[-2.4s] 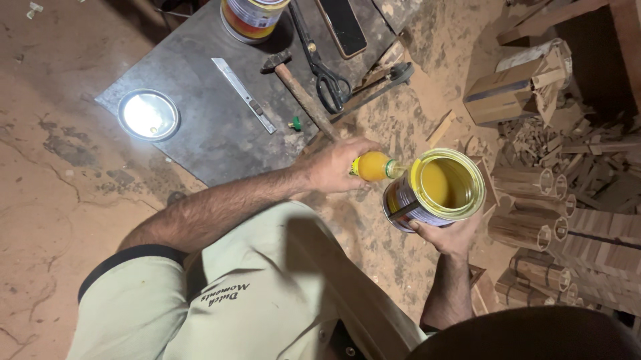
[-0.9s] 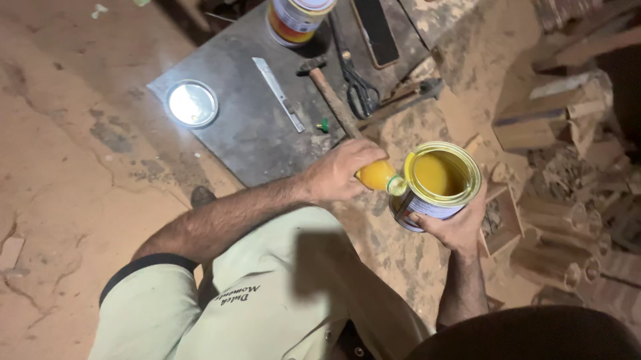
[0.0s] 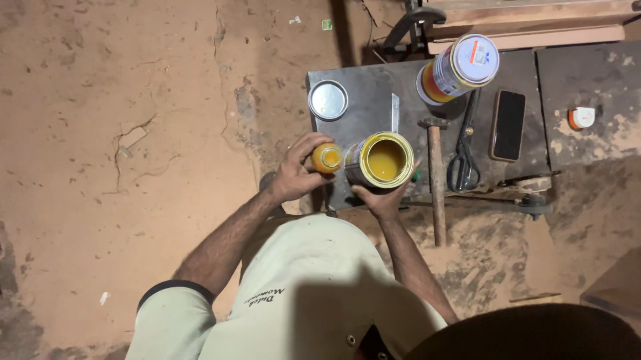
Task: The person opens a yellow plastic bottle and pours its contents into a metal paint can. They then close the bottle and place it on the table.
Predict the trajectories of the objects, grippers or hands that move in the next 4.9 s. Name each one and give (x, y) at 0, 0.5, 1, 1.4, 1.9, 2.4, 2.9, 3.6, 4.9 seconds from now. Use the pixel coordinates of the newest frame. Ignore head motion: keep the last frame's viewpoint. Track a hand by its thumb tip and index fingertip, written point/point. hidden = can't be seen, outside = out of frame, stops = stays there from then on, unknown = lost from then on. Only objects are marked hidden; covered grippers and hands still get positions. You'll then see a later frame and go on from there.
small yellow plastic bottle: (325, 158) (323, 157) (319, 158) (326, 161) (326, 166) (328, 171) (325, 175) (339, 177) (345, 178)
left hand: (332, 178)/(331, 144) (331, 179)/(328, 142) (324, 179)/(323, 143) (330, 182)/(332, 146) (330, 187)/(330, 153) (334, 191)/(332, 155) (337, 193)/(328, 161) (354, 188)/(335, 162) (354, 190)/(340, 163)
right hand: (354, 187)/(415, 160) (374, 184)/(385, 129) (367, 190)/(367, 137) (364, 194)/(371, 124) (364, 189)/(361, 151) (361, 186)/(362, 153) (371, 189)/(378, 156) (396, 194)/(383, 143) (377, 177)/(374, 134)

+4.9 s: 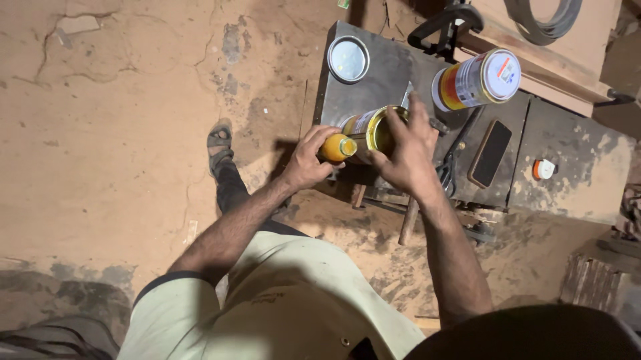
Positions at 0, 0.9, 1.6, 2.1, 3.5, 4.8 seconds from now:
left hand: (341, 163)/(338, 130) (326, 163)/(323, 131) (336, 163)/(336, 131) (344, 169)/(349, 134) stops
right hand: (372, 156)/(386, 111) (373, 161)/(379, 134) (371, 161)/(396, 131) (370, 151)/(400, 114) (382, 177)/(388, 161) (385, 180)/(394, 154)

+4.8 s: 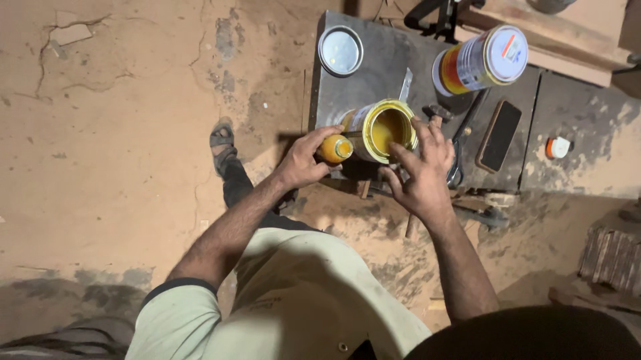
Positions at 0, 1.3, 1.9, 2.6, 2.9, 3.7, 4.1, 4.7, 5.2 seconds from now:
round metal can lid: (340, 51) (340, 51) (340, 51) (340, 51) (340, 51) (330, 58) (330, 57) (343, 52) (380, 48)
green bottle cap: hidden hidden (417, 161) (417, 181) (420, 196) (396, 223) (389, 224) (377, 221) (373, 217)
left hand: (338, 167)/(339, 129) (315, 169)/(315, 133) (324, 167)/(325, 134) (321, 167)/(319, 104) (312, 77)/(312, 25) (311, 51)/(309, 61) (307, 47)/(308, 57) (330, 34)/(321, 47) (351, 58)/(348, 49)
right hand: (384, 176)/(391, 147) (390, 165)/(392, 144) (417, 164)/(436, 149) (414, 187)/(443, 179) (417, 199)/(446, 199) (396, 224)/(415, 231) (391, 226)/(407, 230) (381, 224)/(392, 224) (374, 221)/(385, 220)

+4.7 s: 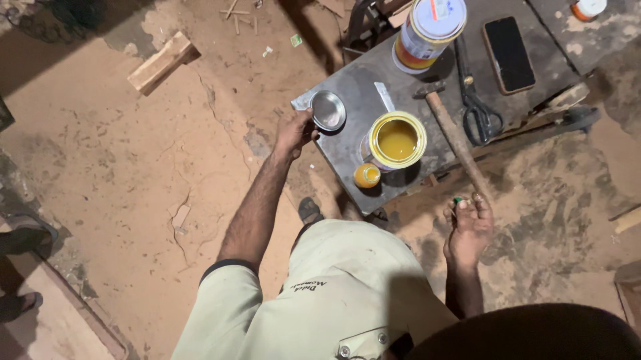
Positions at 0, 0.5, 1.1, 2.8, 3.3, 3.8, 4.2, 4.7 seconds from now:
small yellow plastic bottle: (367, 176) (367, 176) (367, 176) (330, 186) (340, 216) (352, 251) outside outside
round metal can lid: (327, 111) (344, 98) (396, 136) (397, 138) (397, 138) (397, 138) hidden hidden
green bottle cap: (458, 201) (453, 199) (446, 203) (430, 204) (405, 199) (367, 260) outside outside
left hand: (312, 102)/(314, 115) (335, 112)/(329, 109) (371, 161)/(380, 153) (341, 203)/(327, 175) unknown
right hand: (462, 202)/(474, 194) (455, 202)/(467, 194) (450, 205)/(460, 198) (425, 213)/(433, 200) (406, 206)/(407, 178) (374, 264)/(359, 249) (326, 359)/outside outside

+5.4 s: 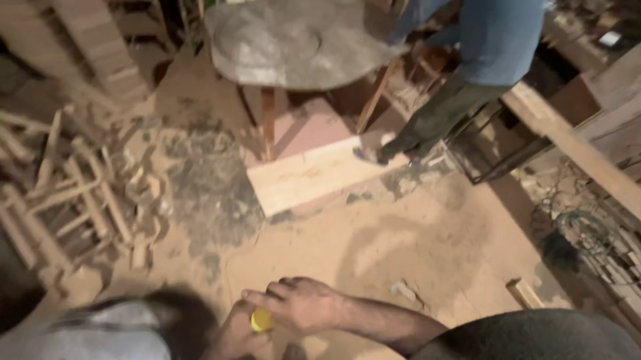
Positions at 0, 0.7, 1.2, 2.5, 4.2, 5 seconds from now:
small yellow plastic bottle: (261, 320) (171, 136) (167, 48) outside hidden outside
left hand: (269, 333)/(274, 300) (162, 148)/(184, 139) (167, 54)/(181, 50) outside unknown
right hand: (279, 322)/(248, 289) (178, 141)/(166, 113) (169, 46)/(169, 33) outside unknown

